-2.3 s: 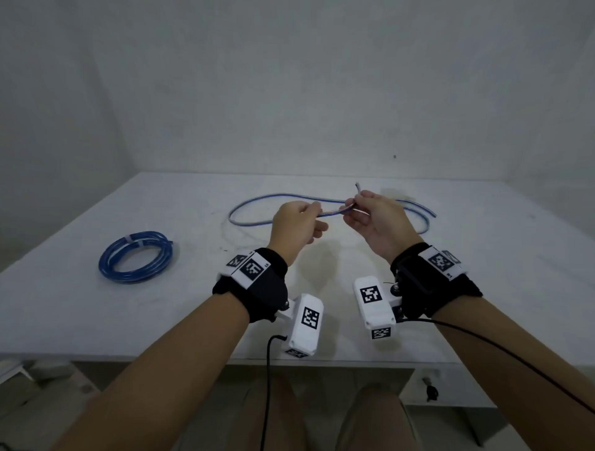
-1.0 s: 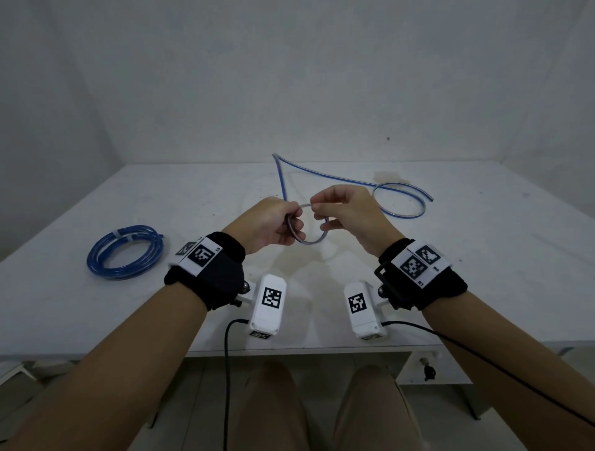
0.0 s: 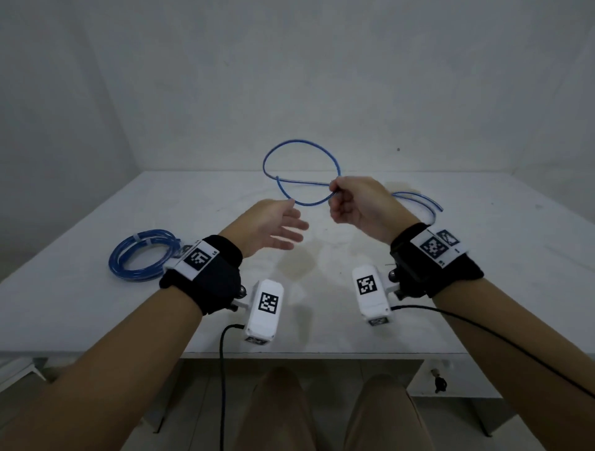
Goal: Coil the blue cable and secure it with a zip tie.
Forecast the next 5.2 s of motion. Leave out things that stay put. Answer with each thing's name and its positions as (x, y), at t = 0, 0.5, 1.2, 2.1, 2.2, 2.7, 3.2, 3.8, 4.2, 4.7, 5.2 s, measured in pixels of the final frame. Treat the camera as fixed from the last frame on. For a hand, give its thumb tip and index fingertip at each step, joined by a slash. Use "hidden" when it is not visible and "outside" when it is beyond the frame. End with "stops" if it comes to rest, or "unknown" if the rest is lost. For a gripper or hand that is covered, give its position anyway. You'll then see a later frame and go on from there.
blue cable: (309, 184) (333, 201) (336, 210) (347, 200) (347, 198) (341, 201) (351, 209) (343, 222) (379, 249) (394, 235) (366, 204)
left hand: (292, 199)/(302, 219) (299, 207)/(304, 217) (330, 212)/(324, 190) (312, 160)/(320, 170) (311, 159)/(321, 168) (296, 172)/(305, 179) (320, 194)/(324, 205) (323, 201)/(332, 213) (368, 205)/(390, 197) (373, 211)/(360, 219) (346, 187)/(354, 206)
right hand: (336, 182)/(331, 190) (347, 188)/(337, 195) (347, 212)/(353, 223) (363, 199)/(349, 227) (348, 211)/(334, 246) (356, 204)/(345, 201) (364, 201)/(349, 204) (354, 198)/(354, 216) (377, 206)/(383, 236) (403, 210)/(400, 226) (394, 190)/(388, 195)

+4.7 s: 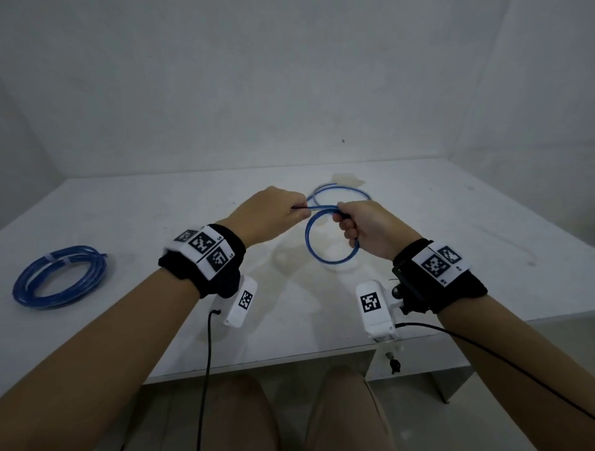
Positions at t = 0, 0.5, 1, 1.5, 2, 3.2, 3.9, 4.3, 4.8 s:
blue cable: (331, 230) (301, 201) (298, 209) (304, 209) (295, 204) (237, 180) (214, 174) (242, 186) (274, 205)
left hand: (308, 207)/(298, 216) (278, 185)/(290, 203) (269, 189)/(277, 185) (292, 175)/(301, 203) (276, 180)/(281, 193) (201, 151)/(209, 162) (179, 166)/(189, 172) (209, 178)/(219, 185) (250, 192)/(254, 200)
right hand: (339, 204)/(335, 220) (328, 184)/(320, 190) (319, 189)/(312, 200) (321, 185)/(314, 196) (316, 180)/(299, 192) (264, 204)/(273, 205) (249, 215)/(250, 231) (278, 193)/(276, 198) (298, 211)/(289, 215)

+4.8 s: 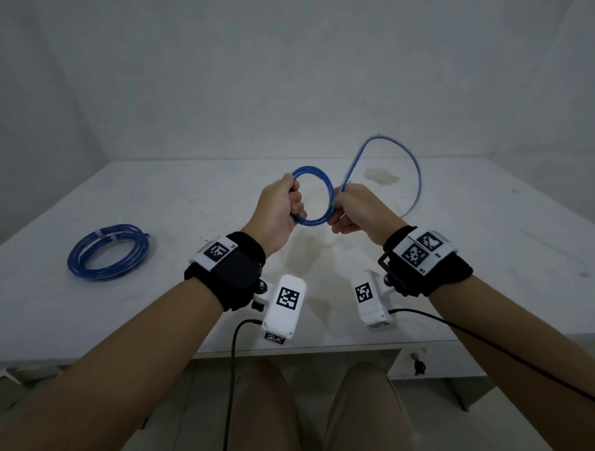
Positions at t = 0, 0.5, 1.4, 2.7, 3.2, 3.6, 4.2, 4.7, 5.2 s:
blue cable: (314, 195) (320, 198) (324, 217) (351, 223) (347, 205) (341, 201) (308, 190) (285, 184) (297, 206)
left hand: (291, 180)/(297, 189) (293, 180)/(299, 191) (306, 189)/(311, 200) (334, 199)/(330, 200) (321, 186)/(335, 188) (321, 171)/(336, 187) (281, 166)/(291, 180) (257, 167)/(266, 179) (268, 185)/(278, 198)
right hand: (337, 203)/(328, 206) (341, 191)/(333, 197) (339, 188)/(319, 206) (354, 185)/(358, 205) (359, 171)/(359, 189) (363, 166)/(358, 182) (331, 184)/(327, 198) (319, 209)/(322, 212) (330, 193)/(321, 206)

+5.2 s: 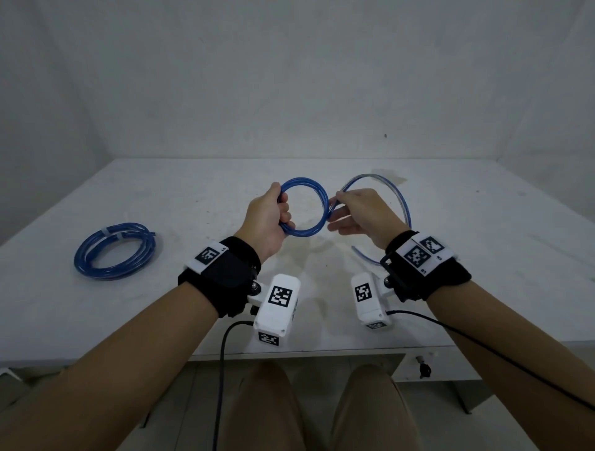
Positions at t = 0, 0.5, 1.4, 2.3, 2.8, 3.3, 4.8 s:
blue cable: (306, 206) (305, 204) (325, 196) (342, 176) (322, 184) (325, 215) (338, 202)
left hand: (277, 185)/(287, 199) (285, 176)/(291, 192) (306, 164)/(307, 189) (308, 166)/(328, 184) (295, 163)/(301, 183) (333, 178)/(325, 196) (318, 169)/(329, 195)
right hand: (339, 194)/(330, 207) (330, 188)/(328, 200) (352, 179)/(340, 198) (377, 163)/(367, 181) (348, 186)/(333, 200) (340, 171)/(330, 197) (362, 171)/(359, 192)

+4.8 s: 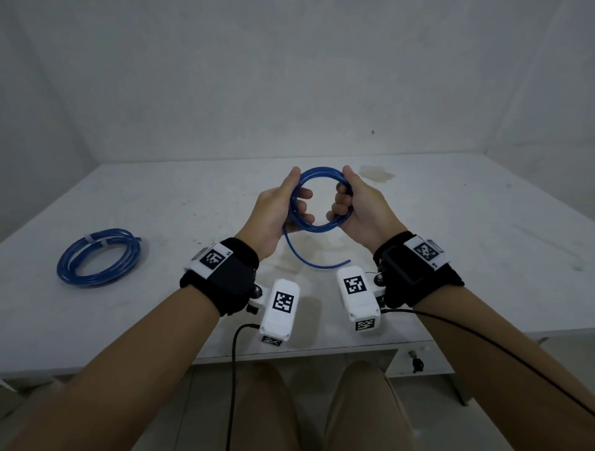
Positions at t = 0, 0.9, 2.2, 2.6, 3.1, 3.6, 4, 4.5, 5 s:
blue cable: (321, 201) (323, 202) (316, 223) (354, 231) (490, 250) (549, 258) (556, 261) (479, 240) (334, 206)
left hand: (299, 169)/(312, 194) (305, 166)/(310, 195) (315, 173)/(313, 195) (357, 182)/(356, 209) (500, 201)/(493, 228) (555, 211)/(550, 233) (563, 212)/(555, 237) (480, 193)/(474, 218) (319, 170)/(324, 189)
right hand: (343, 169)/(341, 190) (348, 171)/(344, 194) (323, 180)/(327, 208) (362, 183)/(352, 210) (549, 213)/(527, 230) outside/(579, 261) (593, 274)/(570, 268) (513, 210)/(502, 217) (386, 156)/(382, 172)

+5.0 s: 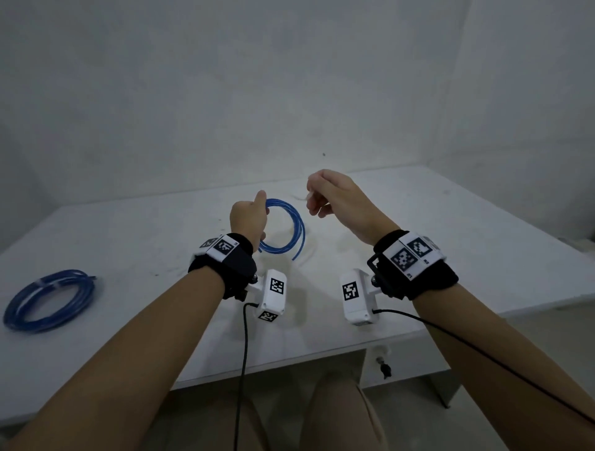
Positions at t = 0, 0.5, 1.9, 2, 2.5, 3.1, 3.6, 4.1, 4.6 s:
blue cable: (281, 227) (288, 237) (290, 262) (289, 261) (290, 264) (289, 267) (291, 263) (287, 272) (293, 266)
white zip tie: (305, 197) (285, 216) (309, 230) (310, 229) (299, 246) (294, 246) (294, 237) (291, 232) (292, 232)
left hand: (263, 195)/(269, 212) (270, 197)/(277, 220) (297, 226)/(301, 225) (296, 225)/(300, 224) (296, 225)/(298, 221) (293, 230)/(296, 232) (293, 221)/(294, 231) (289, 232)/(291, 240) (289, 225)/(293, 239)
right hand: (312, 179)/(310, 193) (295, 202)/(291, 213) (303, 207)/(295, 214) (305, 208)/(296, 214) (300, 225)/(298, 223) (296, 224)/(293, 226) (291, 208)/(289, 214) (295, 198)/(294, 205) (295, 209)/(290, 222)

